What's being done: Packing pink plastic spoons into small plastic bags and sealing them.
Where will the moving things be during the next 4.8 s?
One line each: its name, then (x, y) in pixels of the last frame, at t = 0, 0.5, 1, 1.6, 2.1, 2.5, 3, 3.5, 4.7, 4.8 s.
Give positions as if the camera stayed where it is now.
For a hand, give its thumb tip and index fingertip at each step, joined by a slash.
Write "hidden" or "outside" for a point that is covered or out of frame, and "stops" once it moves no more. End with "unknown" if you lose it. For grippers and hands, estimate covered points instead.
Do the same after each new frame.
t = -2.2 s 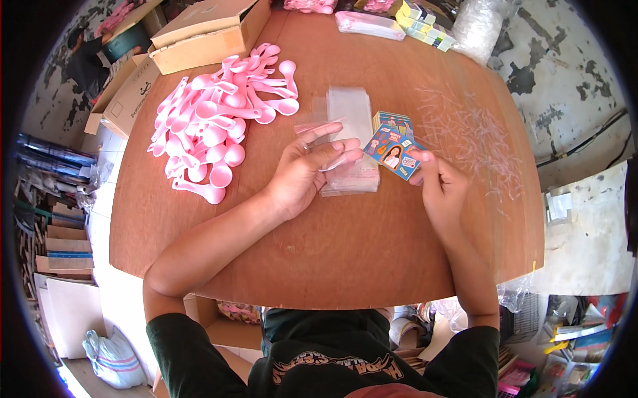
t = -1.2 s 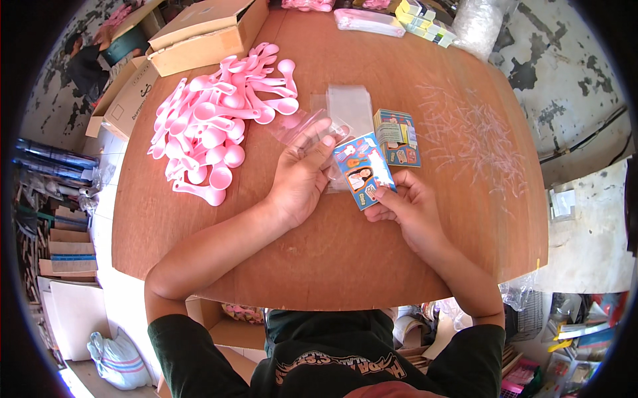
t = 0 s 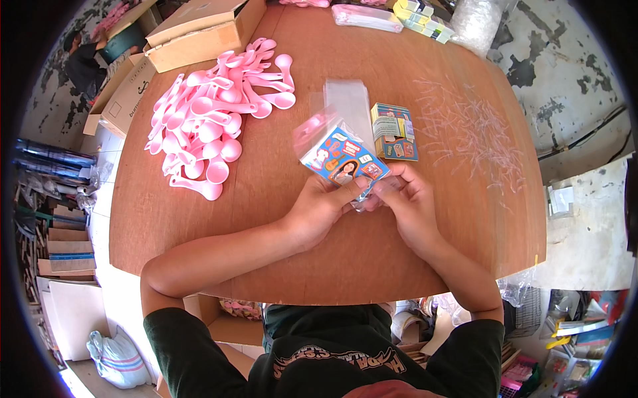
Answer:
blue printed card with yellow back: (344, 163) (336, 165) (339, 171) (339, 173) (335, 168) (335, 161) (321, 136) (332, 168) (302, 122) (301, 126)
small clear plastic bag: (337, 157) (336, 166) (337, 168) (339, 168) (342, 174) (346, 177) (324, 174) (337, 198) (321, 152) (319, 156)
pink plastic spoon: hidden hidden hidden hidden hidden hidden hidden (238, 104) (394, 228) (376, 235)
left hand: (361, 173)/(373, 169) (354, 166)/(370, 161) (343, 153)/(363, 146) (349, 165)/(375, 165) (358, 175)/(380, 169) (363, 181)/(375, 162) (336, 150)/(354, 138) (346, 157)/(364, 151) (312, 112)/(333, 114) (302, 111)/(331, 117)
right hand: (377, 184)/(375, 175) (369, 192)/(370, 181) (373, 190)/(375, 169) (363, 201)/(358, 187) (361, 202)/(358, 193) (363, 201)/(363, 186) (329, 185)/(319, 173) (260, 99)/(262, 98) (410, 254)/(399, 250) (397, 265)/(385, 259)

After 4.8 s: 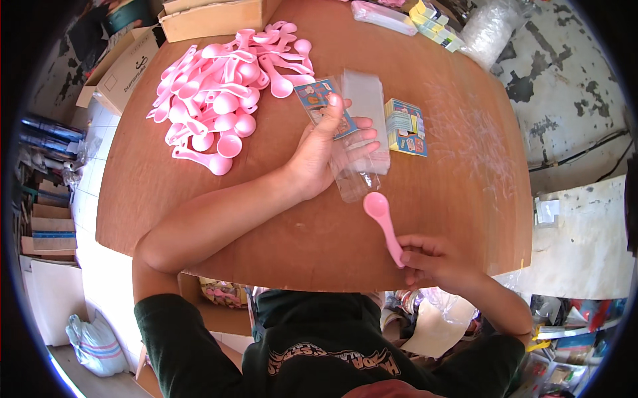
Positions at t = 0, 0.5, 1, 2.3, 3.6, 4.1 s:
blue printed card with yellow back: (325, 109) (328, 112) (338, 123) (367, 219) (356, 229) (359, 226)
small clear plastic bag: (339, 141) (341, 144) (348, 151) (379, 197) stops
pink plastic spoon: (384, 225) (369, 221) (365, 189) (386, 178) (372, 185) (375, 182)
left hand: (333, 94)/(352, 105) (325, 94)/(353, 108) (336, 105)/(365, 121) (375, 156)/(403, 145) (384, 185)/(400, 157) (385, 182)/(395, 144)
right hand: (403, 255)/(390, 249) (390, 253)/(374, 245) (390, 223)/(393, 186) (410, 137)/(408, 151) (472, 126)/(469, 127) (486, 131)/(480, 122)

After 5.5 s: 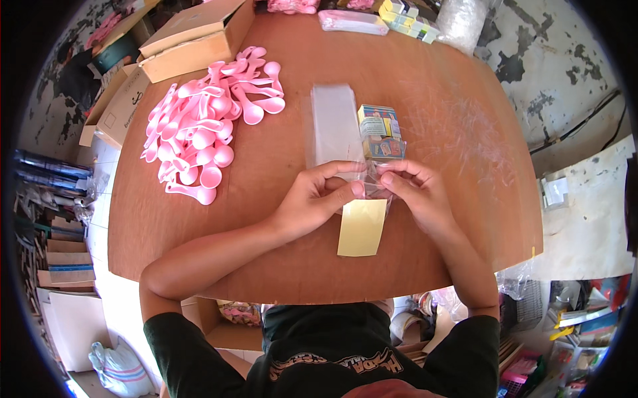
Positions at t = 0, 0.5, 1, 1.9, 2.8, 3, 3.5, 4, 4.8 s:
small clear plastic bag: hidden hidden hidden (344, 143) (330, 163) (325, 161) (317, 152) stops
blue printed card with yellow back: (384, 142) (384, 142) (384, 142) (384, 142) (384, 142) (384, 142) (384, 142) (382, 140) (396, 155)
left hand: (359, 192)/(362, 166) (347, 179)/(359, 177) (346, 189)/(354, 185) (290, 357)/(313, 334) (349, 171)/(363, 165) (349, 169)/(360, 162) (336, 163)/(347, 150) (333, 157)/(343, 143) (329, 148)/(347, 145)
right hand: (386, 178)/(380, 169) (393, 185)/(384, 180) (391, 194)/(384, 188) (353, 198)/(351, 178) (383, 169)/(384, 160) (392, 157)/(393, 147) (396, 158)/(396, 150) (396, 155)/(397, 151) (420, 156)/(418, 150)

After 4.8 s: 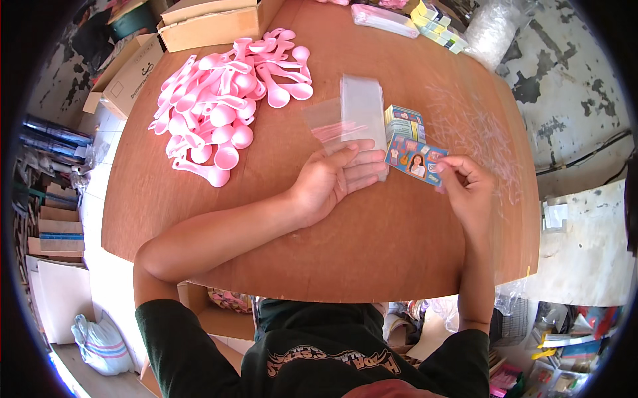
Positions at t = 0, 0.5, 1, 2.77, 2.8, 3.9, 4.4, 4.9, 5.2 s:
small clear plastic bag: (339, 142) (335, 142) (334, 141) (332, 142) (333, 142) (330, 144) (323, 148) (329, 146) (331, 154)
blue printed card with yellow back: (416, 159) (402, 170) (378, 177) (383, 169) (382, 171) (393, 169) (386, 172) (377, 179) (374, 181)
left hand: (356, 144)/(372, 143) (352, 137)/(365, 134) (352, 136)/(365, 132) (356, 139)/(372, 137) (356, 140)/(372, 137) (350, 137)/(369, 137) (350, 134)/(369, 137) (355, 140)/(373, 138) (371, 156)/(385, 157)
right hand: (443, 165)/(441, 159) (415, 185)/(413, 178) (388, 195)/(386, 190) (393, 187)/(391, 183) (391, 189)/(389, 185) (403, 186)/(398, 185) (397, 189)/(394, 186) (390, 193)/(389, 192) (389, 196)/(389, 196)

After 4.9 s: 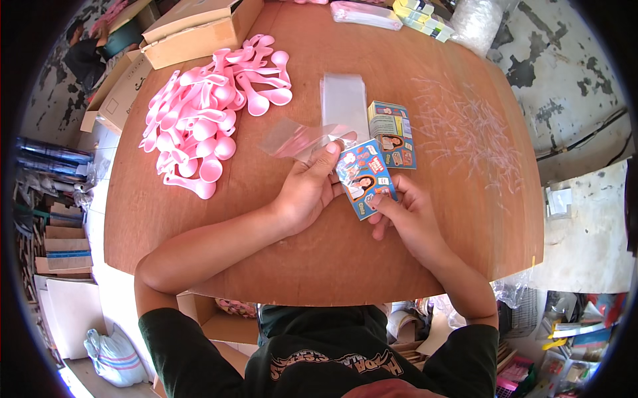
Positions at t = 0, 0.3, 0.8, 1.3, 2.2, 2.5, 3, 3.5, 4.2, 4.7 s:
small clear plastic bag: (311, 149) (313, 157) (337, 160) (345, 166) (351, 175) (340, 167) (334, 173) (343, 178) (352, 194) (352, 201)
blue printed card with yellow back: (366, 178) (363, 181) (366, 184) (353, 174) (357, 179) (351, 172) (341, 176) (344, 178) (340, 170) (340, 174)
pink plastic spoon: (251, 96) (251, 96) (251, 96) (251, 96) (251, 96) (251, 96) (251, 96) (251, 96) (251, 96) (270, 91)
left hand: (334, 141)/(355, 137) (351, 156)/(369, 156) (361, 169)/(375, 171) (341, 149)/(362, 146) (351, 168)/(370, 168) (350, 168)/(365, 167) (334, 151)/(357, 148) (353, 164)/(368, 148) (355, 164)/(369, 157) (357, 167)/(370, 159)
right hand: (376, 193)/(375, 192) (375, 196)/(376, 195) (384, 194)/(383, 196) (374, 202)/(367, 195) (378, 196)/(367, 194) (381, 188)/(374, 191) (369, 203)/(365, 204) (373, 197)/(373, 182) (279, 95)/(274, 92) (256, 79)/(262, 71)

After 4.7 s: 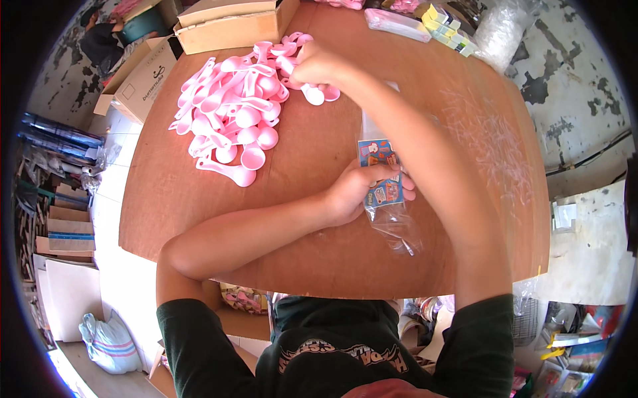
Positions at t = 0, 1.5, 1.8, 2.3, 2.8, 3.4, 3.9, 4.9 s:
small clear plastic bag: (389, 199) (375, 162) (378, 165) (359, 151) (365, 157) (356, 149) (344, 143) (354, 151)
blue printed card with yellow back: (380, 173) (362, 146) (356, 144) (341, 132) (355, 138) (345, 130) (331, 123) (337, 127)
pink plastic spoon: (310, 89) (386, 188) (383, 191) (415, 208) (384, 202) (390, 190) (402, 194) (376, 202)
left hand: (398, 168)/(408, 162) (362, 121)/(383, 125) (341, 110)/(374, 123) (326, 98)/(357, 112) (339, 102)/(374, 114) (337, 93)/(361, 102) (319, 85)/(343, 97) (340, 92)/(355, 101)
right hand: (298, 75)/(303, 68) (395, 196)/(389, 202) (403, 202)/(391, 199) (444, 234)/(429, 211) (415, 202)/(399, 204) (423, 201)/(402, 192) (437, 213)/(424, 197) (411, 207)/(397, 205)

